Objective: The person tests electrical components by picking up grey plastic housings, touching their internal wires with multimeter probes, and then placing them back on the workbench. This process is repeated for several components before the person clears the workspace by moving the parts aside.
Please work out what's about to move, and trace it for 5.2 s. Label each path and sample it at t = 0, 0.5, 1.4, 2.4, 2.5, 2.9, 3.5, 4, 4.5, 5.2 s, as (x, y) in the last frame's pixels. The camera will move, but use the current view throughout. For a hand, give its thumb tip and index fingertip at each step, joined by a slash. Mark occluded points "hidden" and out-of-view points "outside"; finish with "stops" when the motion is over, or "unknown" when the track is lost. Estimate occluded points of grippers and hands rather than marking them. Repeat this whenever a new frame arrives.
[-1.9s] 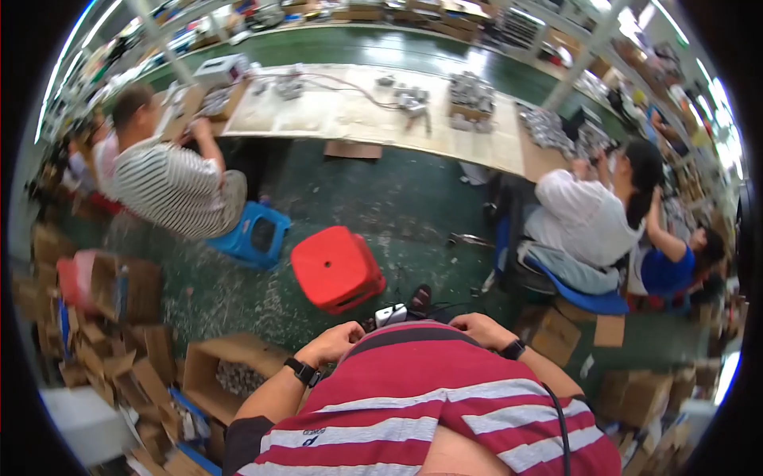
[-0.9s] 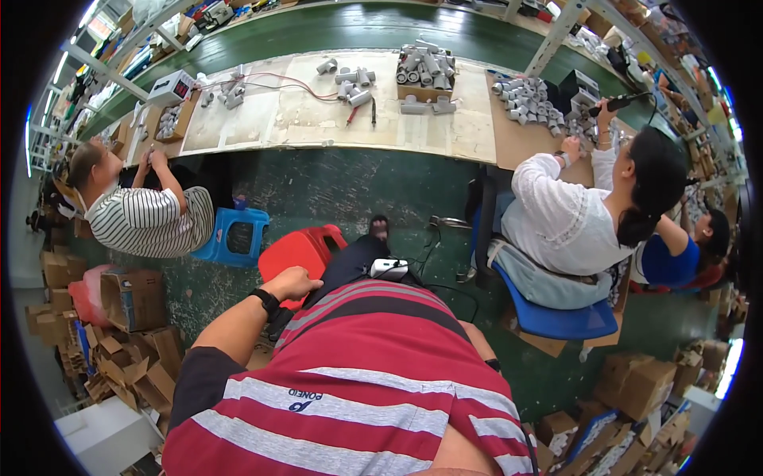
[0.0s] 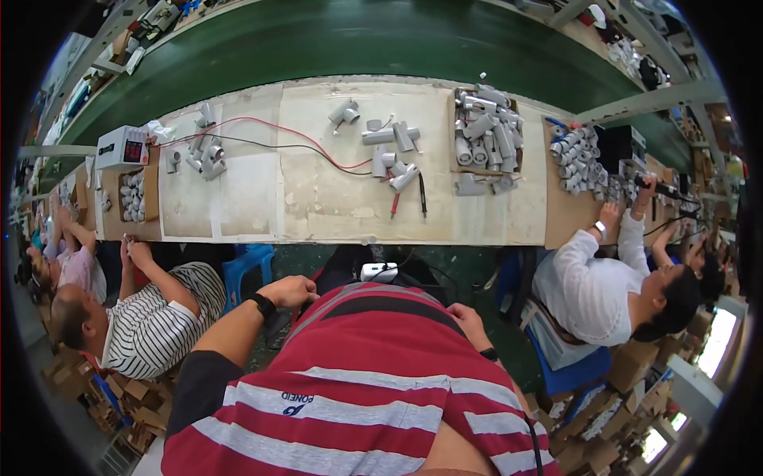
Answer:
red and black test probes: (409, 200) (409, 200) (409, 200) (409, 200) (409, 200) (409, 200) (409, 200) (409, 200) (409, 200) (417, 185)
grey plastic housing: (404, 176) (404, 176) (404, 176) (404, 176) (404, 176) (404, 176) (404, 176) (404, 176) (420, 166) (332, 199)
left hand: (317, 296)/(307, 301) (292, 305)/(291, 311) (274, 220)/(265, 228) (278, 219)/(270, 231) (279, 215)/(270, 227) (263, 202)/(261, 207) (266, 187)/(266, 189) (268, 203)/(267, 205) unknown
right hand: (445, 313)/(445, 313) (421, 307)/(419, 308) (359, 322)/(361, 320) (421, 326)/(422, 323) (421, 320)/(422, 317) (431, 269)/(436, 265) (430, 274)/(437, 261) (401, 198)/(416, 184) (396, 177)/(423, 155) (427, 186)/(438, 175)

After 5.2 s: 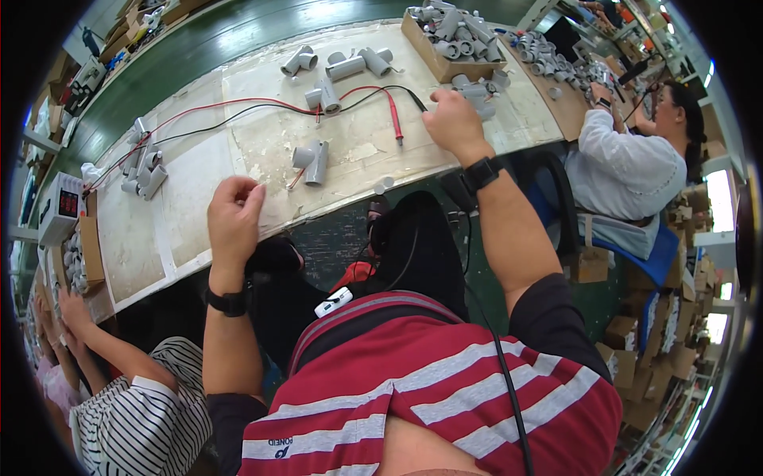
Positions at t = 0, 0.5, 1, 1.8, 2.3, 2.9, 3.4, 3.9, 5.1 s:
red and black test probes: (409, 117) (399, 121) (410, 140) (379, 126) (367, 117) (363, 102) (358, 109) (310, 145) (293, 153)
grey plastic housing: (312, 161) (302, 160) (297, 162) (296, 159) (304, 153) (308, 151) (244, 181) (255, 179) (257, 183)
left hand: (260, 188)/(253, 187) (308, 179)/(303, 138) (319, 92)/(311, 74) (283, 182)/(257, 163) (301, 174)/(278, 146) (288, 168)/(287, 142) (259, 197)/(250, 173) (271, 189)/(248, 175) (276, 191)/(250, 176)
right hand: (421, 111)/(427, 97) (394, 111)/(402, 114) (406, 145)/(412, 140) (359, 132)/(369, 130) (351, 124)/(362, 127) (342, 114)/(351, 119) (337, 117)/(344, 122) (290, 152)/(291, 159) (274, 165)/(279, 168)

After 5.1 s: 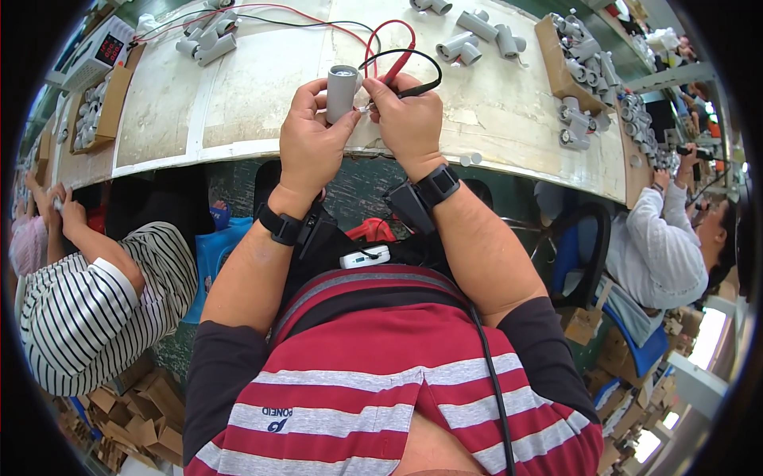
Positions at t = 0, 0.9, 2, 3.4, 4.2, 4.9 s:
red and black test probes: (397, 81) (388, 84) (382, 86) (538, 56) (416, 70) (413, 74)
grey plastic housing: (342, 93) (330, 94) (325, 87) (216, 49) stops
grey plastic housing: (458, 48) (458, 48) (458, 48) (471, 58) (345, 98) (347, 99)
left hand: (359, 111)/(336, 82) (351, 110)/(329, 82) (342, 102)/(319, 80) (466, 66)/(448, 55) (363, 92)/(336, 81) (365, 94)/(339, 85)
right hand: (370, 83)/(372, 89) (370, 85)/(372, 94) (364, 88)/(369, 89) (515, 46)/(511, 57) (387, 73)/(386, 82) (384, 79)/(387, 85)

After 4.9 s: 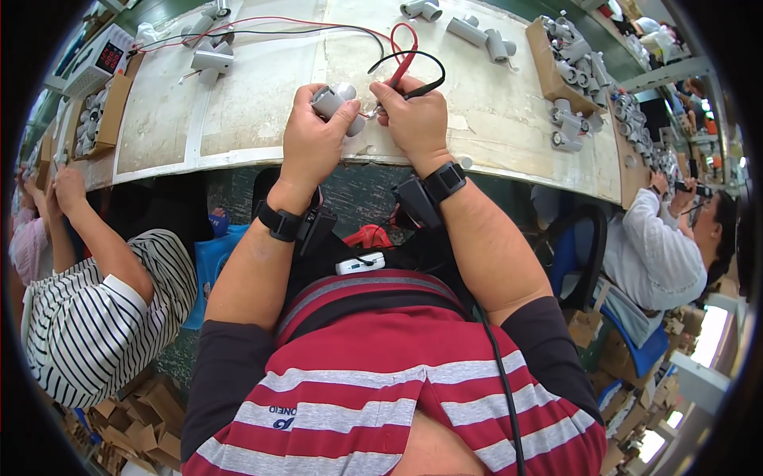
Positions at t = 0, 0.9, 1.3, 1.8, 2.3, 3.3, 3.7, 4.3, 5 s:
red and black test probes: (403, 82) (407, 82) (405, 84) (405, 84) (512, 7) (424, 72) (391, 85) stops
grey plastic housing: (337, 108) (339, 109) (340, 107) (326, 101) (150, 86) stops
grey plastic housing: (421, 8) (421, 8) (421, 8) (421, 8) (421, 8) (321, 96) (327, 103) stops
left hand: (355, 102)/(331, 94) (358, 105)/(334, 93) (358, 105)/(333, 94) (338, 99)/(312, 86) (360, 68)/(355, 50) (336, 114)/(321, 83) (344, 119)/(328, 89) (346, 130)/(328, 95) (348, 130)/(331, 95)
right hand: (375, 88)/(378, 93) (376, 88)/(378, 94) (375, 88)/(378, 94) (380, 84)/(382, 93) outside/(475, 9) (399, 65)/(395, 74) (362, 91)/(362, 98) stops

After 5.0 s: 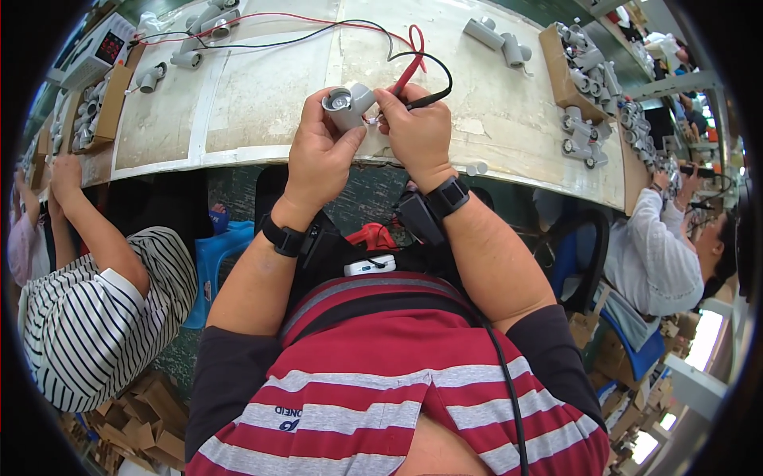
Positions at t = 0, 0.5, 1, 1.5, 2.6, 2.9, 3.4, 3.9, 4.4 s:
red and black test probes: (408, 89) (411, 94) (414, 85) outside (425, 69) (417, 70) stops
grey plastic housing: (347, 106) (350, 109) (307, 100) (204, 70) stops
grey plastic housing: (484, 33) (484, 33) (484, 33) (484, 33) (345, 111) stops
left hand: (363, 130)/(346, 92) (366, 133)/(350, 96) (318, 116)/(300, 86) (314, 67)/(298, 46) (361, 121)/(346, 87) (365, 130)/(353, 89) (367, 129)/(355, 87) (368, 129)/(355, 89) (371, 133)/(337, 76)
right hand: (378, 94)/(380, 101) (383, 96)/(381, 102) (393, 83)/(390, 95) outside (401, 68)/(398, 76) (390, 73)/(390, 81) stops

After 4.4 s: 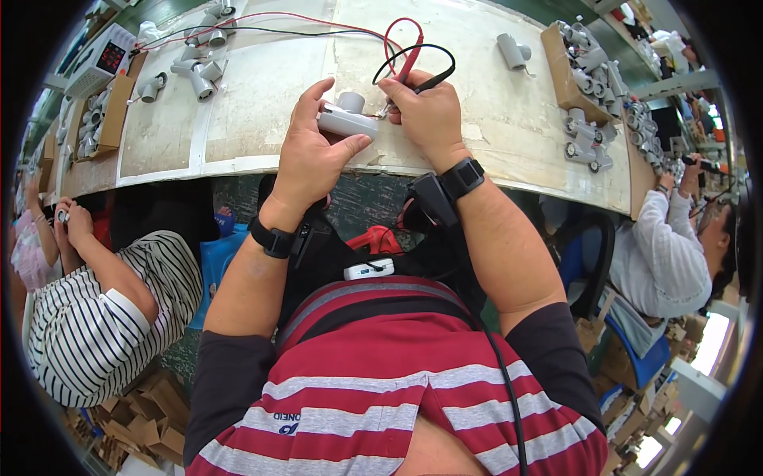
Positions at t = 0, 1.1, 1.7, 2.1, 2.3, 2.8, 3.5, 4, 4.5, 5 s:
red and black test probes: (412, 76) (410, 65) (491, 33) (553, 19) (494, 59) (405, 95) (396, 104) stops
grey plastic housing: (347, 119) (322, 106) (227, 67) stops
grey plastic housing: (513, 51) (513, 51) (516, 53) (474, 71) (378, 113) (326, 123) (334, 136) stops
left hand: (367, 140)/(332, 83) (328, 120)/(317, 90) (507, 71)/(506, 33) (478, 96)/(447, 49) (390, 124)/(368, 88) (345, 137)/(316, 92) (351, 155)/(324, 109) (349, 156)/(324, 110) (355, 161)/(317, 113) (358, 155)/(324, 109)
right hand: (381, 80)/(385, 91) (385, 70)/(386, 81) outside (532, 9)/(526, 28) (472, 47)/(463, 58) (372, 98)/(370, 106) (364, 109)/(369, 113) stops

